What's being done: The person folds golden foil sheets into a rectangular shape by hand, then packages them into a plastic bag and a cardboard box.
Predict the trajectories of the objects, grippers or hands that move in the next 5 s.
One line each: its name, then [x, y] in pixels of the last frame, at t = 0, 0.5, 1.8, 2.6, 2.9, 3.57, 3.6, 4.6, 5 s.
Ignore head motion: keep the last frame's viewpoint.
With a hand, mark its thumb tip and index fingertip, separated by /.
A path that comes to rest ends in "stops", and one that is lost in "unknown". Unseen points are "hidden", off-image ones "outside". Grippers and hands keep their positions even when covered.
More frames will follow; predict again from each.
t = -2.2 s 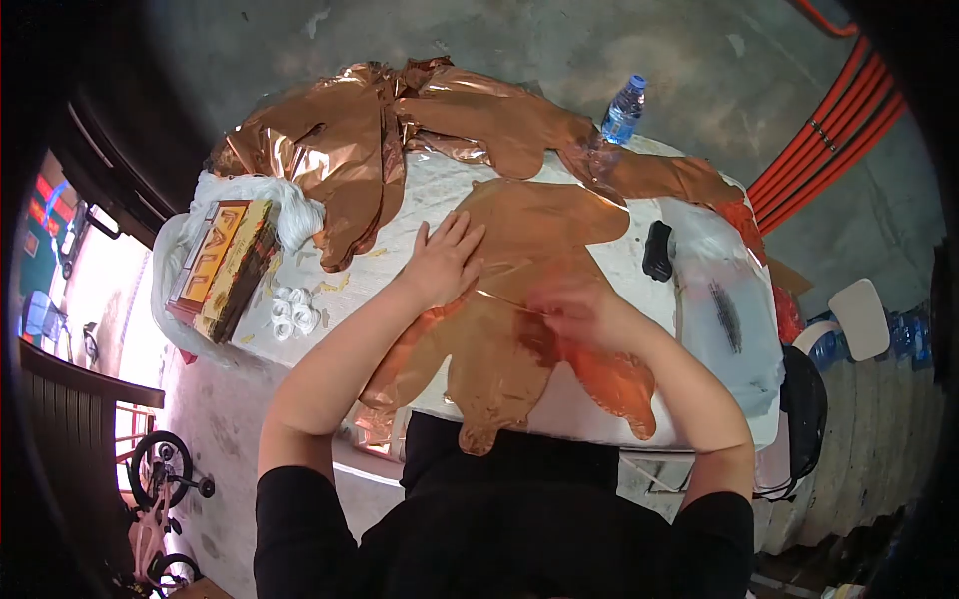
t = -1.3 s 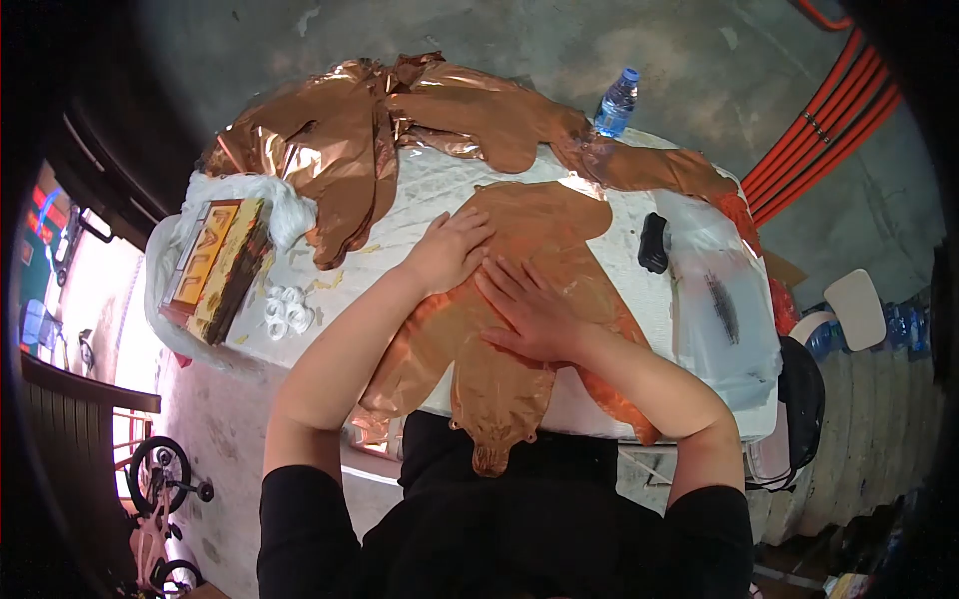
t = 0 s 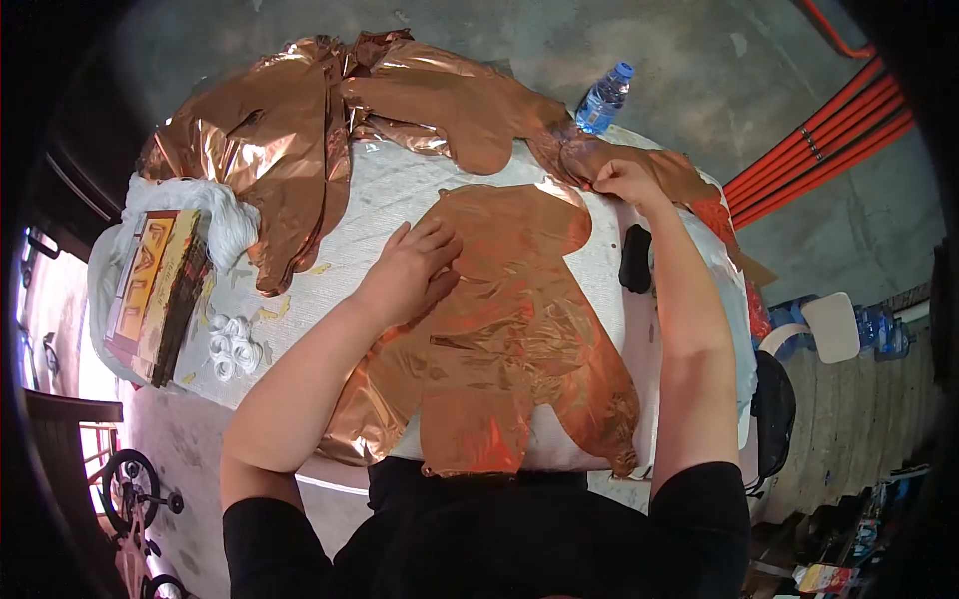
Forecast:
large copper-gold shaped foil sheet: [494, 322] [494, 322] [494, 322] [494, 322] [494, 322] [494, 322] [494, 322] [476, 325] [472, 328]
smaller copper-gold foil piece: [637, 169] [628, 166] [627, 170] [745, 139] [784, 80] [506, 351] [506, 352] [485, 339] [478, 342]
left hand: [449, 278]/[455, 243] [448, 279]/[456, 243] [448, 278]/[454, 244] [447, 278]/[456, 241] [446, 276]/[456, 242] [448, 275]/[455, 240] [448, 275]/[455, 240] [413, 269]/[420, 250] [421, 306]/[429, 273]
right hand: [590, 183]/[599, 182] [571, 167]/[574, 162] [576, 165]/[591, 169] [788, 110]/[785, 106] [811, 43]/[805, 18] [505, 455]/[477, 458] [508, 461]/[478, 467] [457, 330]/[459, 265] [457, 327]/[458, 262]

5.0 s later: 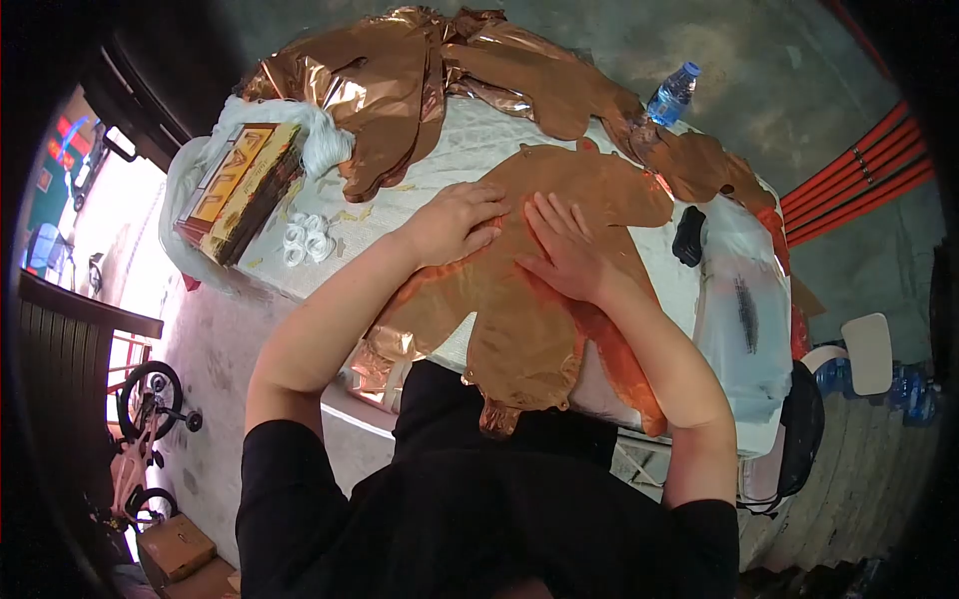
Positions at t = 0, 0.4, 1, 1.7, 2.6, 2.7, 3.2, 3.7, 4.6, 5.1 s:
large copper-gold shaped foil sheet: [532, 273] [532, 272] [535, 261] [549, 274] [557, 267] [559, 266] [520, 271] stops
left hand: [492, 232]/[503, 205] [491, 232]/[501, 203] [524, 194]/[528, 186] [574, 215]/[578, 190] [577, 214]/[591, 201] [577, 212]/[593, 198] [565, 217]/[588, 198] [571, 211]/[585, 201] [569, 210]/[575, 201] [562, 187]/[564, 186]
right hand: [520, 259]/[530, 203] [513, 258]/[527, 203] [512, 258]/[528, 203] [572, 421]/[567, 359] [651, 319]/[661, 317] [648, 312]/[657, 315] [521, 268]/[527, 269] [603, 198]/[610, 178] [561, 263]/[582, 221] [547, 274]/[575, 223]

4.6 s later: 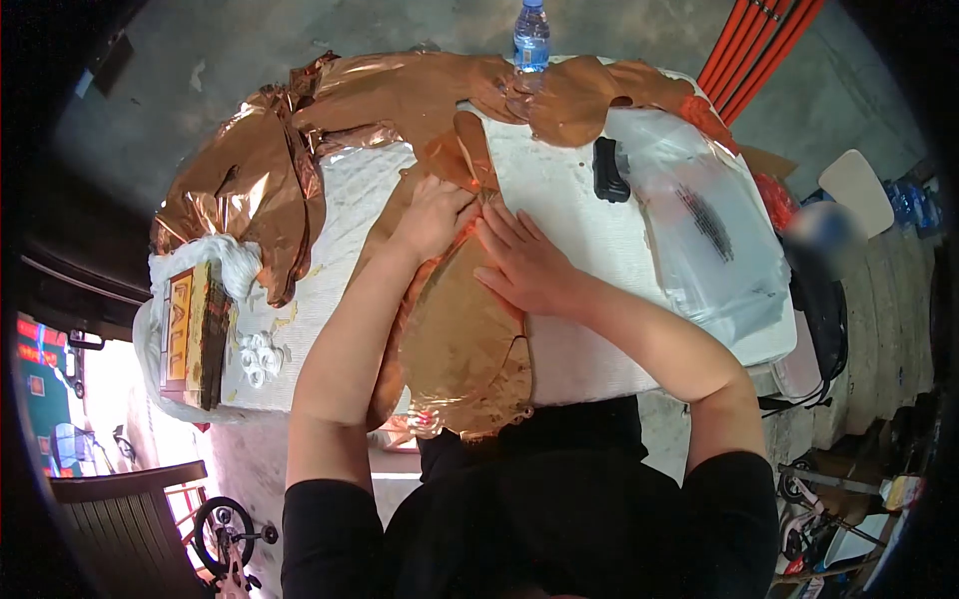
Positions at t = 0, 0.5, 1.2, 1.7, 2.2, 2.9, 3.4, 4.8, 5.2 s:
large copper-gold shaped foil sheet: [457, 288] [458, 287] [459, 277] [460, 274] [433, 296] [431, 305] [450, 297] stops
left hand: [470, 211]/[474, 198] [453, 192]/[456, 189] [491, 176]/[493, 159] [489, 157]/[484, 131] [373, 340]/[334, 304] [350, 382]/[317, 326] [424, 332]/[437, 287] [420, 303]/[408, 243] [435, 317]/[420, 245]
right hand: [482, 270]/[484, 217] [472, 287]/[476, 223] unknown

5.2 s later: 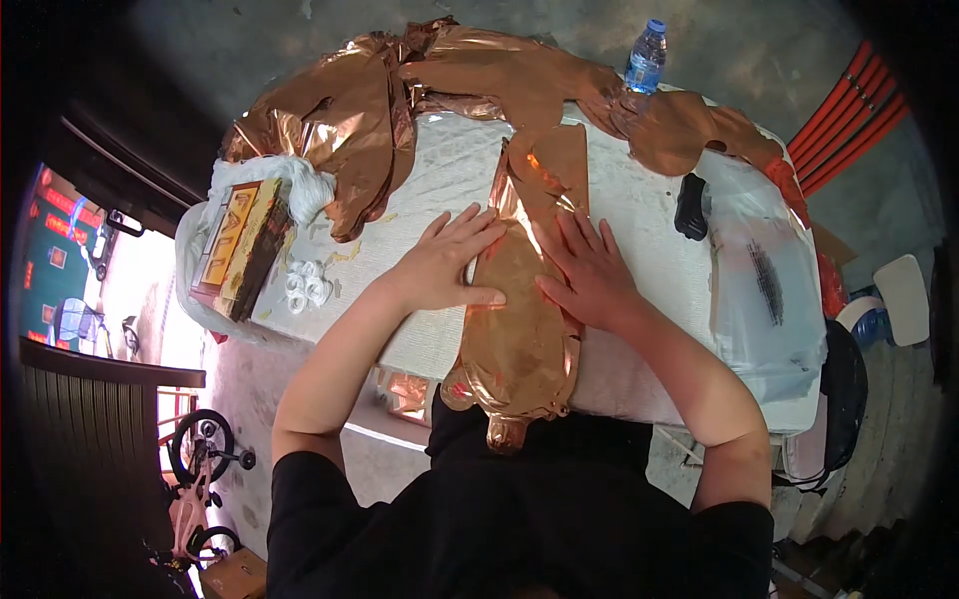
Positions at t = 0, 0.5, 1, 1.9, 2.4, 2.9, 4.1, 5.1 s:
large copper-gold shaped foil sheet: [524, 282] [527, 279] [526, 278] [526, 314] [526, 311] [537, 238] [536, 232] [537, 225]
left hand: [499, 295]/[503, 223] [509, 260]/[500, 194] [504, 256]/[501, 195] [471, 345]/[498, 326] [489, 334]/[500, 319] [499, 273]/[498, 278] [511, 323]/[529, 283] [477, 255]/[499, 241]
right hand: [542, 280]/[541, 223] [540, 282]/[537, 226] [538, 286]/[536, 232] [541, 330]/[535, 275] [555, 351]/[526, 328] [575, 267]/[572, 273] [554, 283]/[557, 241] [538, 294]/[551, 232]

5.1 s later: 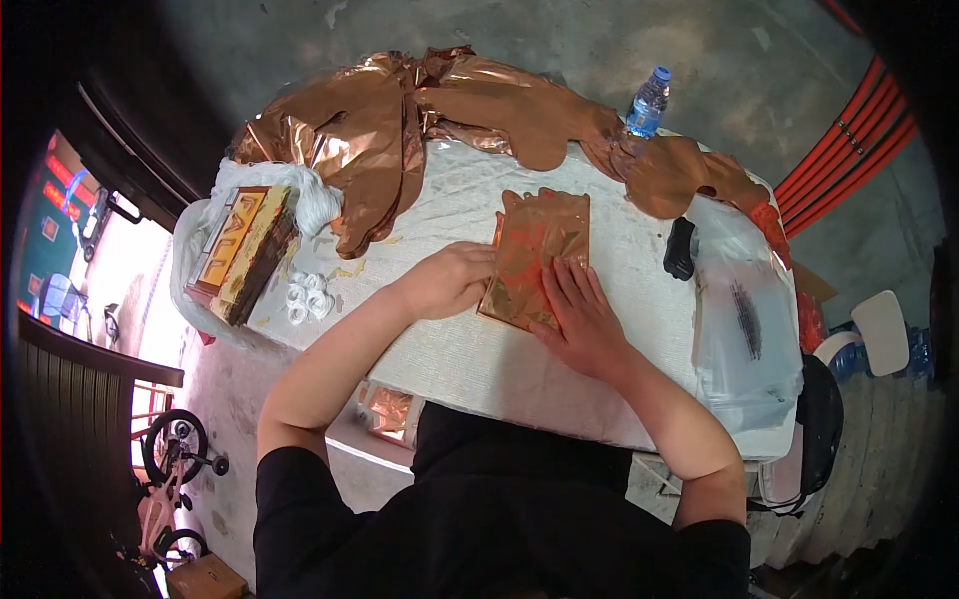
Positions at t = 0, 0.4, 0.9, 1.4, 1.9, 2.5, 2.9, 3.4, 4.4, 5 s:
left hand: [479, 283]/[501, 272] [502, 278]/[501, 237] [498, 281]/[499, 226] [485, 268]/[482, 230] [476, 272]/[491, 250] [498, 276]/[501, 231] [495, 285]/[500, 225] [496, 279]/[501, 228] [488, 312]/[502, 278] [465, 274]/[486, 254]

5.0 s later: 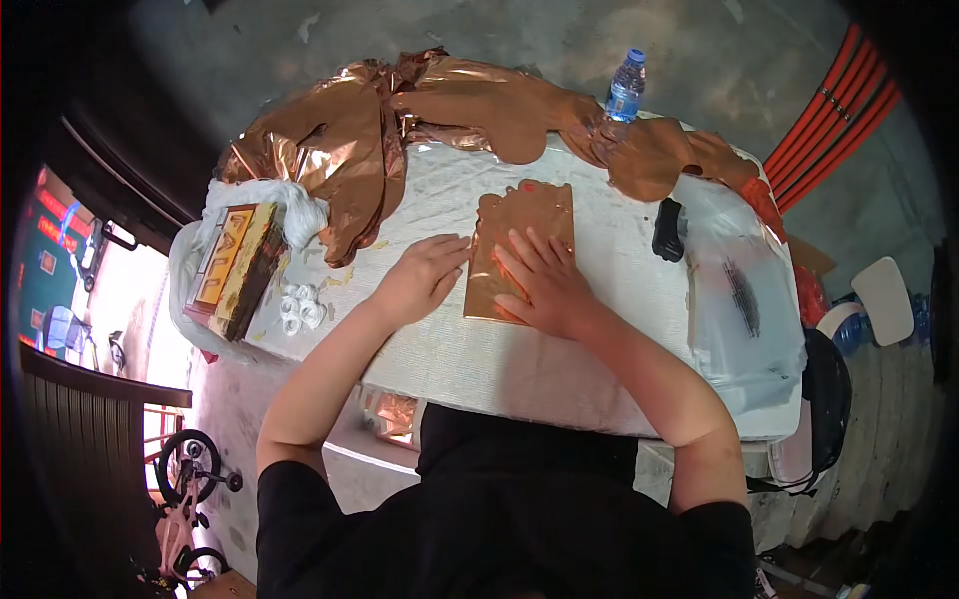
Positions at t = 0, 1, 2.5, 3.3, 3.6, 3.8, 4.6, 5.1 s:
left hand: [451, 273]/[469, 251] [478, 251]/[484, 220] [466, 251]/[476, 230] [463, 272]/[484, 251] [482, 252]/[484, 224] [486, 261]/[483, 226] [484, 234]/[470, 230] [490, 238]/[471, 236]
right hand: [501, 300]/[500, 246] [501, 300]/[497, 249] [501, 301]/[500, 245] [500, 300]/[502, 241] [498, 303]/[497, 247] [499, 304]/[495, 251] [498, 304]/[495, 250] [569, 229]/[584, 212]

